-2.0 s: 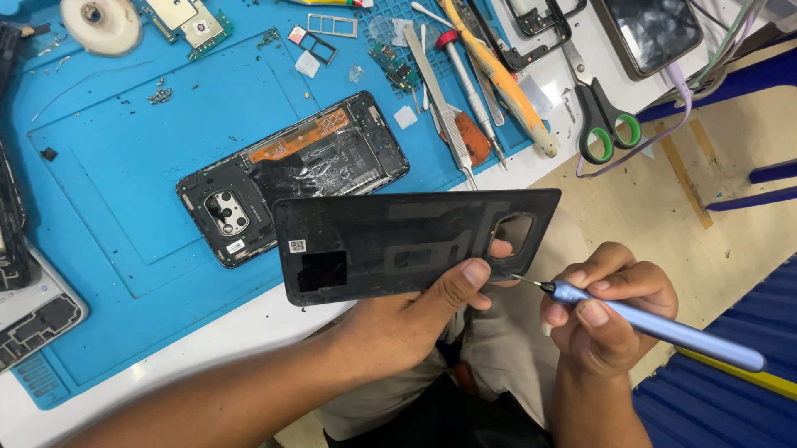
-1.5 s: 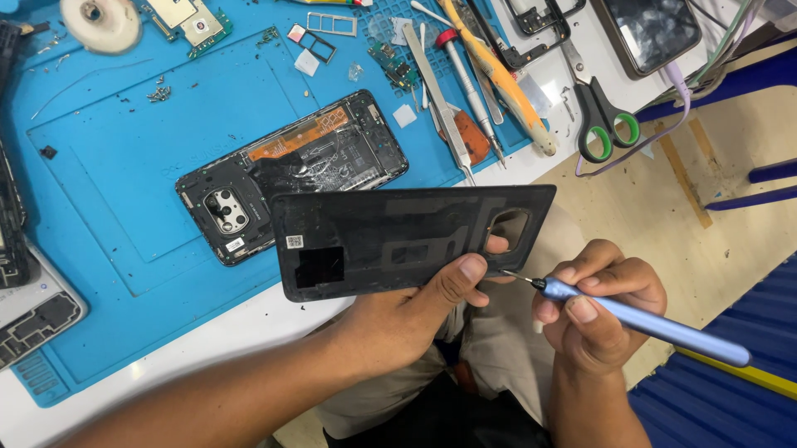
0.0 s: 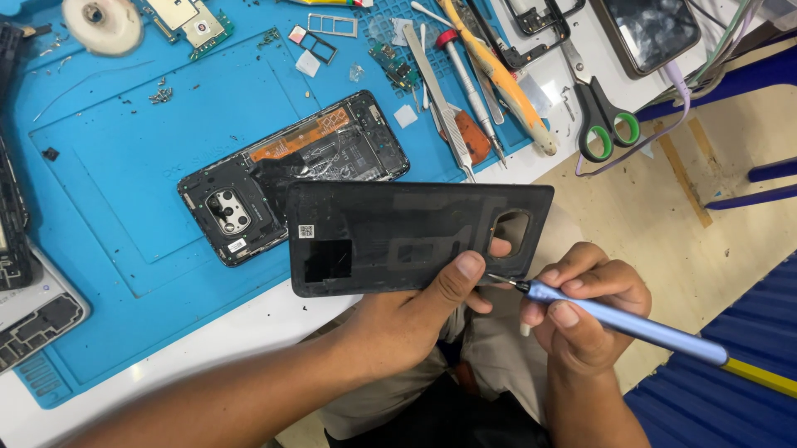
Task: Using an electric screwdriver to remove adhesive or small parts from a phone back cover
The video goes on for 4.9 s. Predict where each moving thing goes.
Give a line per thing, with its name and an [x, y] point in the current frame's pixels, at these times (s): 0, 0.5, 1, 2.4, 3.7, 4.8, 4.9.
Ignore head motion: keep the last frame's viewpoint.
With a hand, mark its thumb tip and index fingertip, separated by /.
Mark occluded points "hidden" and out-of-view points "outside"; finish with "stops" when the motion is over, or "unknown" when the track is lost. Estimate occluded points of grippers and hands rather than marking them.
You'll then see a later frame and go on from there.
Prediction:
black phone back cover: [416, 236] [414, 234] [416, 234] [497, 273] [490, 206] [494, 217] [495, 215]
blue electric screwdriver: [618, 319] [615, 320] [619, 320] [572, 263] [659, 268] [656, 188] [656, 191]
left hand: [474, 257]/[501, 243] [469, 252]/[501, 239] [471, 252]/[496, 237] [500, 327]/[468, 338] [472, 224]/[522, 249] [444, 214]/[516, 258] [437, 213]/[515, 250]
right hand: [558, 306]/[567, 290] [555, 309]/[564, 293] [559, 308]/[567, 291] [556, 287]/[521, 259] [615, 296]/[624, 268] [635, 212]/[629, 182] [632, 217]/[627, 183]

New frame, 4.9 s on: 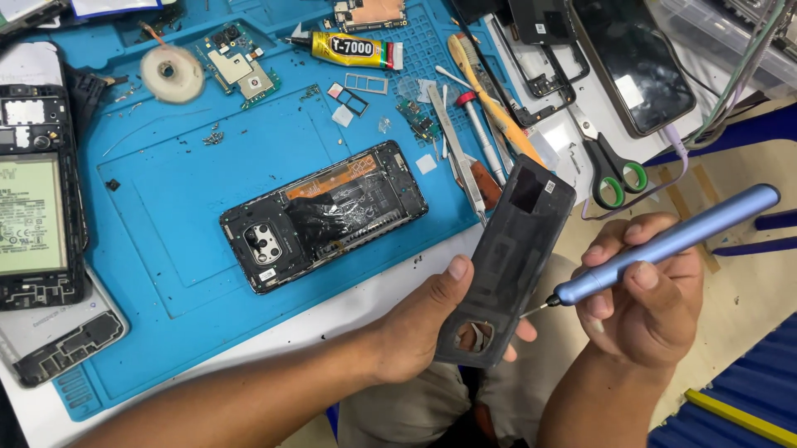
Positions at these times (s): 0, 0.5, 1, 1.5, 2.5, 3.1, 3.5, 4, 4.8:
black phone back cover: [508, 260] [510, 258] [510, 254] [501, 243] [478, 243] [480, 247] [481, 249] [484, 251] [485, 255]
blue electric screwdriver: [658, 248] [639, 270] [618, 288] [626, 286] [633, 277] [629, 276] [627, 279] [627, 280] [621, 283]
left hand: [456, 258]/[526, 293] [461, 254]/[530, 287] [469, 254]/[528, 322] [454, 251]/[525, 303] [501, 296]/[534, 283] [498, 293]/[536, 285] [498, 292]/[534, 284] [499, 294]/[534, 289] [497, 294]/[531, 294]
right hand: [636, 270]/[631, 238] [623, 285]/[618, 260] [608, 311]/[598, 285] [602, 308]/[608, 281] [602, 291]/[612, 273] [600, 290]/[610, 273] [598, 291]/[608, 274] [596, 293]/[608, 276] [588, 302]/[597, 283]

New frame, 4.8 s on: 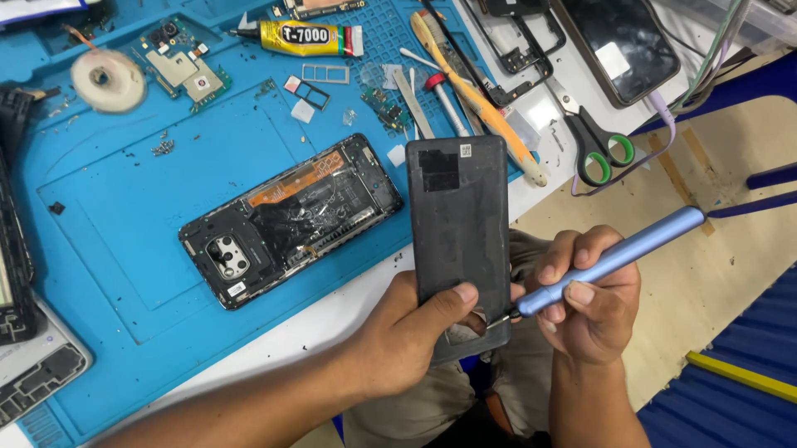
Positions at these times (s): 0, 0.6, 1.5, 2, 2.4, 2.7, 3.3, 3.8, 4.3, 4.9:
black phone back cover: [461, 246] [446, 237] [438, 234] [427, 228] [425, 228] [426, 228] [421, 225] [419, 225] [414, 222] [411, 222]
blue electric screwdriver: [604, 265] [623, 272] [614, 275] [618, 279] [619, 280] [618, 281] [616, 285] [609, 286] [604, 315] [542, 396]
left hand: [475, 288]/[512, 283] [467, 277]/[510, 271] [462, 274]/[503, 265] [455, 266]/[494, 256] [453, 266]/[491, 252] [454, 267]/[493, 252] [450, 264]/[489, 247] [448, 263]/[488, 247] [443, 260]/[483, 239] [441, 259]/[478, 240]
right hand: [571, 287]/[580, 267] [587, 283]/[602, 266] [581, 286]/[596, 272] [584, 287]/[601, 274] [587, 288]/[603, 274] [585, 289]/[600, 276] [582, 292]/[598, 279] [576, 295]/[591, 281] [573, 314]/[589, 305] [522, 391]/[544, 384]

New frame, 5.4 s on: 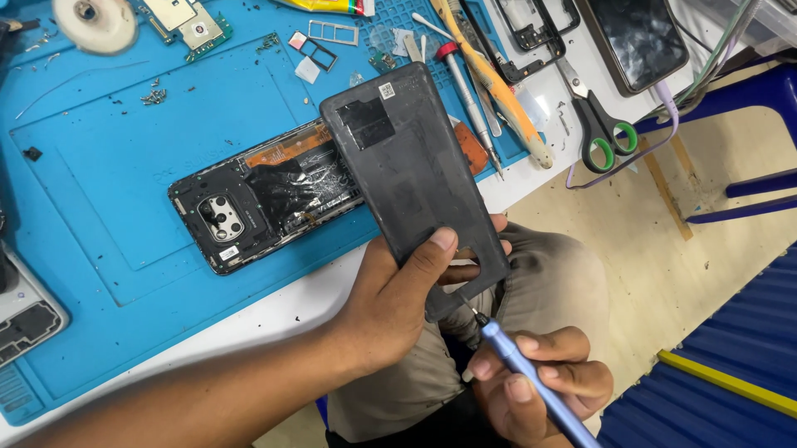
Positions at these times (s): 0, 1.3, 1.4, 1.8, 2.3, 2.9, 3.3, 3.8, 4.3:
blue electric screwdriver: [536, 383] [514, 382] [514, 382] [513, 384] [512, 383] [516, 382] [528, 382] [610, 388] [551, 361]
left hand: [451, 231]/[488, 214] [444, 231]/[485, 214] [446, 229]/[487, 215] [445, 231]/[486, 216] [444, 229]/[487, 215] [447, 231]/[488, 214] [452, 240]/[486, 228] [465, 243]/[484, 214] [461, 235]/[503, 229]
right hand: [519, 380]/[543, 376] [504, 383]/[529, 381] [504, 384]/[528, 382] [502, 387]/[526, 385] [502, 386]/[526, 384] [505, 386]/[529, 380] [520, 390]/[544, 387] [598, 391]/[603, 375] [533, 354]/[556, 346]

